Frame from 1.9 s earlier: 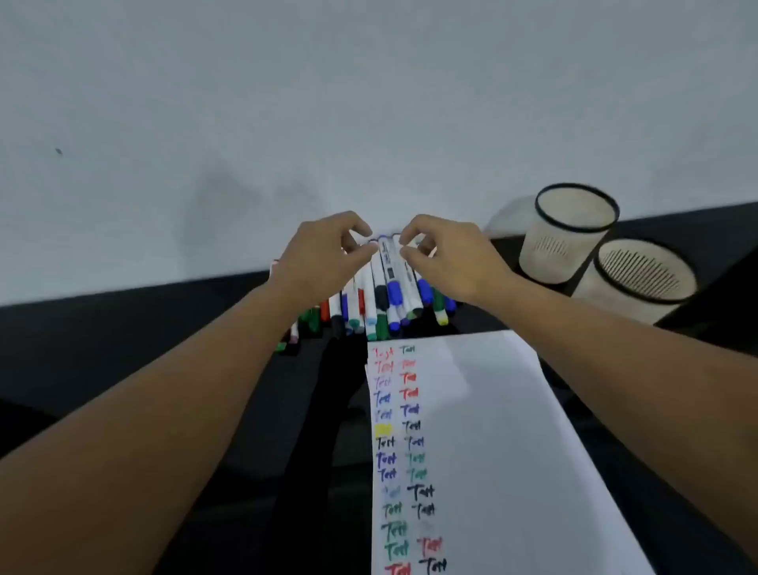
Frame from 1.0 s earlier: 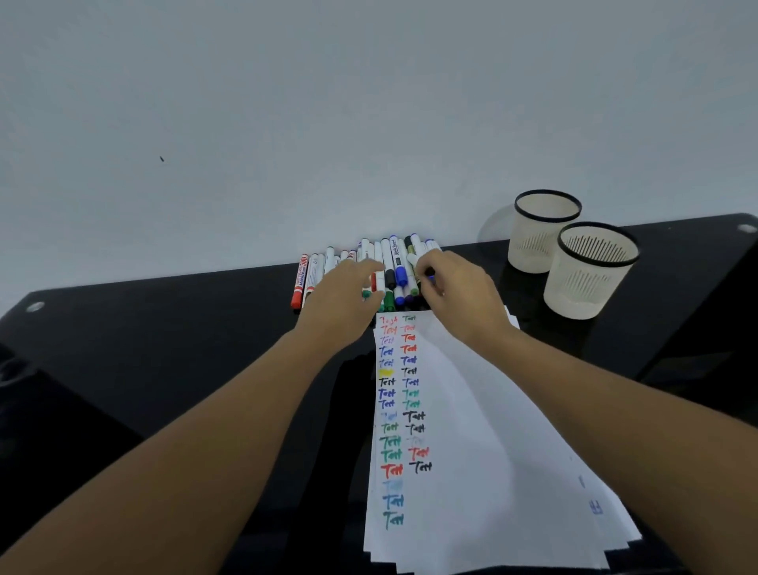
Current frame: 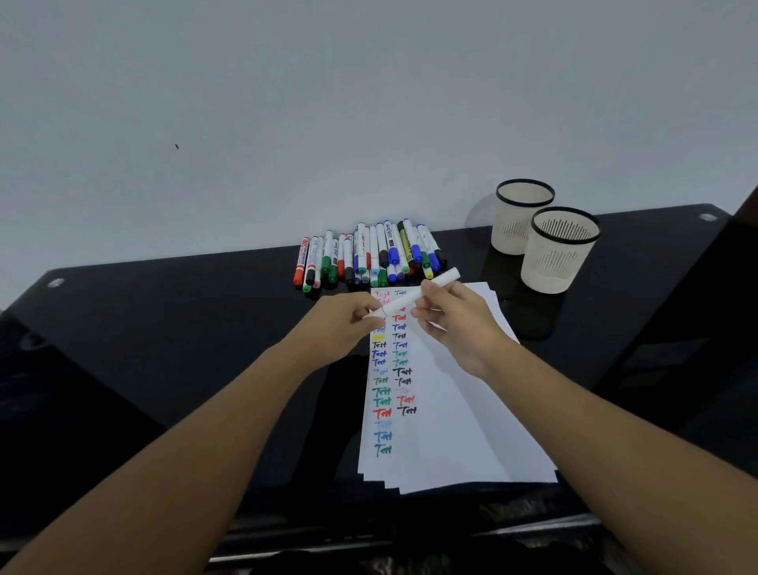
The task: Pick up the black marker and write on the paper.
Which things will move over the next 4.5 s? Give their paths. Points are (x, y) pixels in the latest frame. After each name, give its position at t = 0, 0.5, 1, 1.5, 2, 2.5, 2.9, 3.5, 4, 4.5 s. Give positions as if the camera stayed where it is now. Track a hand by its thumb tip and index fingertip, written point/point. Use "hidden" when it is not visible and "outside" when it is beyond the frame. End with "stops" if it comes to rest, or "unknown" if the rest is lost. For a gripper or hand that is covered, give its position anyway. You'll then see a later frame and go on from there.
white marker with black tip: (418, 293) (430, 301) (415, 325) (422, 308) (401, 343) (416, 337) (438, 352) (488, 342) (505, 380) (502, 394)
stack of white paper: (448, 389) (448, 389) (448, 389) (448, 389) (448, 389) (448, 389) (448, 389) (450, 368) stops
white marker cap: (379, 313) (418, 339) (407, 282) (393, 331) (381, 342) (379, 340) (370, 362) (375, 362) (379, 357) (381, 362)
left hand: (384, 317)/(383, 310) (403, 327)/(391, 314) (381, 308)/(379, 294) (388, 333)/(392, 340) (382, 347)/(380, 335) (378, 345)/(379, 334) (372, 364)/(383, 336) (400, 389)/(398, 360) (408, 384)/(401, 359) (418, 395)/(405, 360)
right hand: (422, 283)/(418, 290) (433, 280)/(422, 277) (404, 297)/(399, 301) (421, 297)/(428, 296) (398, 345)/(389, 338) (414, 339)/(411, 319) (447, 357)/(443, 336) (456, 334)/(448, 336) (458, 380)/(463, 379) (460, 397)/(463, 398)

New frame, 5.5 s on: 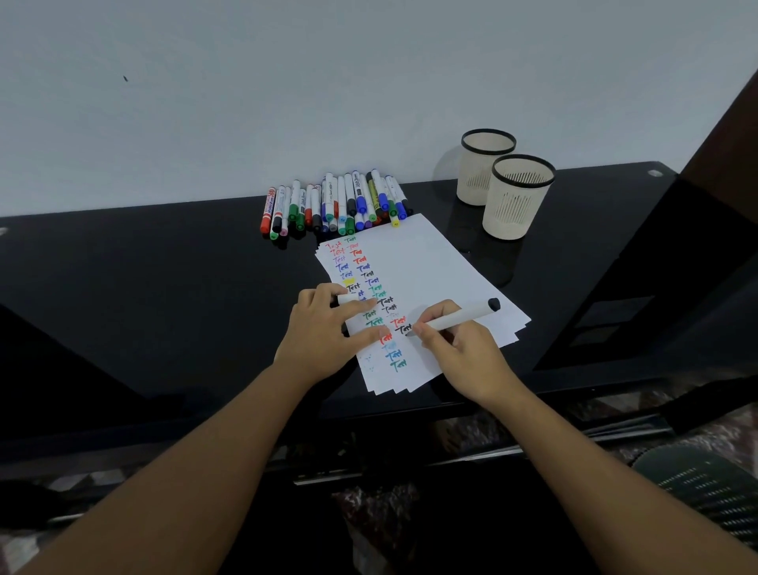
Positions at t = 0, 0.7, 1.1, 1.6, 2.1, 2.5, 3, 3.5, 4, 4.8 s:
white marker with black tip: (454, 318) (458, 317) (458, 315) (463, 314) (486, 309) (474, 313) (466, 313) (452, 318) (456, 318) (460, 313)
left hand: (380, 326)/(369, 301) (379, 326)/(369, 300) (380, 326)/(369, 300) (381, 327)/(369, 300) (380, 325)/(369, 298) (366, 316)/(362, 288) (367, 315)/(348, 270) stops
right hand: (418, 323)/(421, 329) (423, 321)/(426, 326) (426, 320)/(428, 325) (428, 319)/(432, 328) (445, 301)/(447, 307) (434, 310)/(439, 316) (429, 313)/(431, 321) (415, 325)/(419, 330) (419, 326)/(424, 332) (425, 319)/(428, 324)

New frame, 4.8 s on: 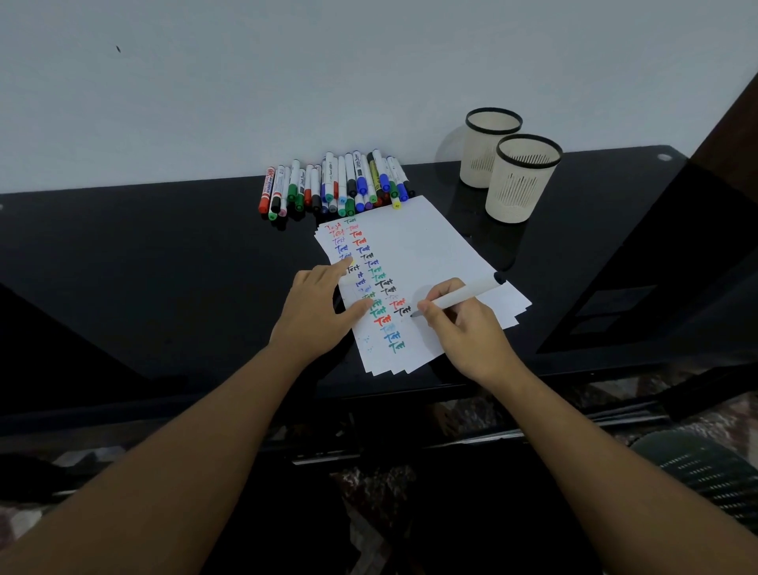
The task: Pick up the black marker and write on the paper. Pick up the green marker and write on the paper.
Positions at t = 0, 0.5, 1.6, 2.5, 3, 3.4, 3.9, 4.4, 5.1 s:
white marker with black tip: (459, 295) (460, 297) (483, 287) (460, 272) (455, 274) (424, 272) (413, 266) (409, 278) (395, 262)
white marker cap: hidden hidden hidden (343, 276) (342, 277) (332, 278) (356, 265) (369, 276) (357, 262)
left hand: (367, 296)/(346, 254) (366, 296)/(346, 255) (367, 296)/(343, 254) (346, 283)/(340, 260) (340, 283)/(338, 263) (330, 281)/(337, 264) (351, 270)/(361, 257) (361, 280)/(371, 257) (366, 274)/(346, 218)
right hand: (424, 300)/(428, 306) (424, 302)/(428, 309) (442, 285)/(443, 292) (435, 273)/(426, 268) (427, 274)/(415, 269) (445, 281)/(423, 236) (409, 272)/(405, 261) (398, 283)/(395, 269) (399, 269)/(391, 252)

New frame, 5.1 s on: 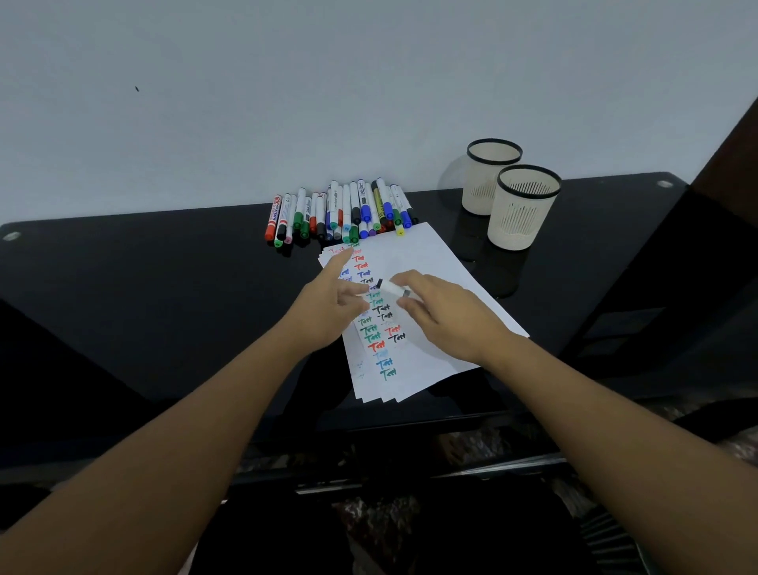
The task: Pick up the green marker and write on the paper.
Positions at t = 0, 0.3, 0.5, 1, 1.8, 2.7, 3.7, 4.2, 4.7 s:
white marker with black tip: (398, 292) (420, 279) (426, 281) (426, 282) (437, 275) (478, 278) hidden hidden (509, 302)
green marker: hidden hidden hidden hidden hidden hidden (397, 208) (413, 197) (396, 237)
green marker cap: hidden hidden hidden hidden hidden hidden (396, 217) (431, 188) (389, 228)
left hand: (369, 303)/(350, 248) (377, 320)/(357, 282) (377, 323)/(358, 284) (376, 323)/(358, 285) (377, 326)/(357, 286) (371, 331)/(352, 287) (354, 286)/(340, 265) (353, 286)/(339, 267) (350, 275)/(339, 246)
right hand: (402, 299)/(394, 281) (420, 288)/(422, 284) (427, 287)/(434, 287) (429, 290)/(426, 263) (436, 287)/(421, 266) (457, 299)/(455, 303) (392, 220)/(401, 214) (426, 187)/(432, 187) (386, 239)/(384, 231)

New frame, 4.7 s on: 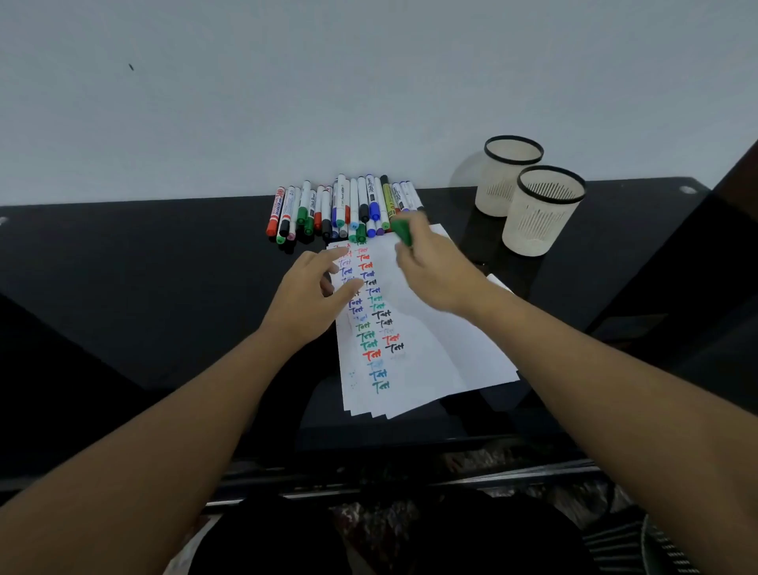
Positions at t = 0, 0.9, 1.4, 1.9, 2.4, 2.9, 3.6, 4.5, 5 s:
green marker: (409, 241) (401, 309) (432, 327) (469, 299) (447, 348) (444, 342) (443, 341) (450, 340) (449, 339)
green marker cap: (402, 230) (381, 306) (355, 318) stops
left hand: (358, 280)/(346, 247) (373, 311)/(379, 290) (347, 326)/(364, 294) (376, 341)/(378, 314) stops
right hand: (398, 242)/(395, 233) (381, 310)/(388, 303) (447, 309)/(420, 298) (440, 298)/(429, 292) (419, 347)/(425, 345) (419, 338)/(419, 347) (421, 340)/(419, 344) (428, 336)/(427, 343) (428, 336)/(429, 341)

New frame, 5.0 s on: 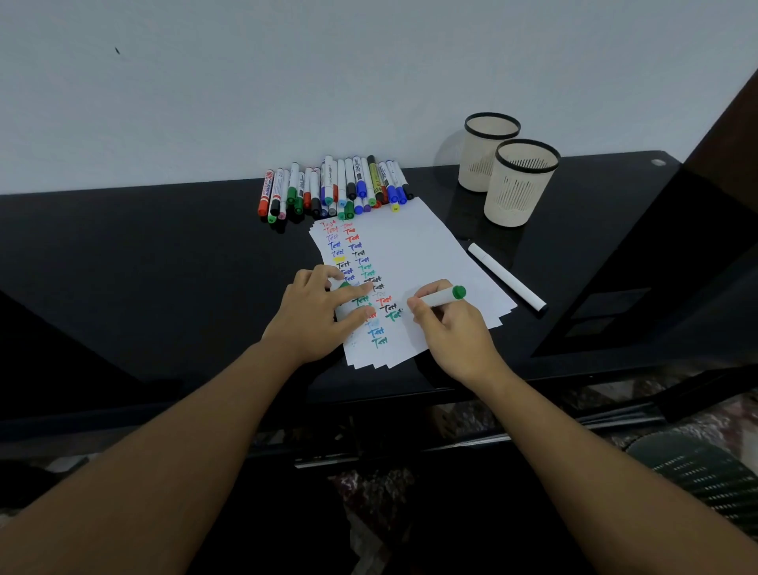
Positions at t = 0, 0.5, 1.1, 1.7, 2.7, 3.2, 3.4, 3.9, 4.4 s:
green marker: (434, 299) (441, 297) (432, 286) (399, 285) (422, 277) (441, 282) (441, 271) (437, 228) (551, 115)
green marker cap: (343, 286) (344, 285) (338, 287) (343, 280) (410, 265) (430, 271) (430, 261) (476, 202) (522, 141)
left hand: (366, 305)/(366, 282) (366, 305)/(366, 280) (342, 291)/(341, 283) (348, 289)/(349, 274) (360, 300)/(344, 256) (360, 303)/(351, 276) (360, 303)/(350, 276) (361, 271)/(345, 246) (360, 274)/(344, 249)
right hand: (414, 297)/(415, 302) (419, 293)/(420, 297) (430, 285)/(415, 257) (400, 291)/(390, 276) (411, 280)/(396, 254) (429, 286)/(419, 262) (434, 276)/(419, 249) (433, 247)/(439, 220) (536, 113)/(549, 116)

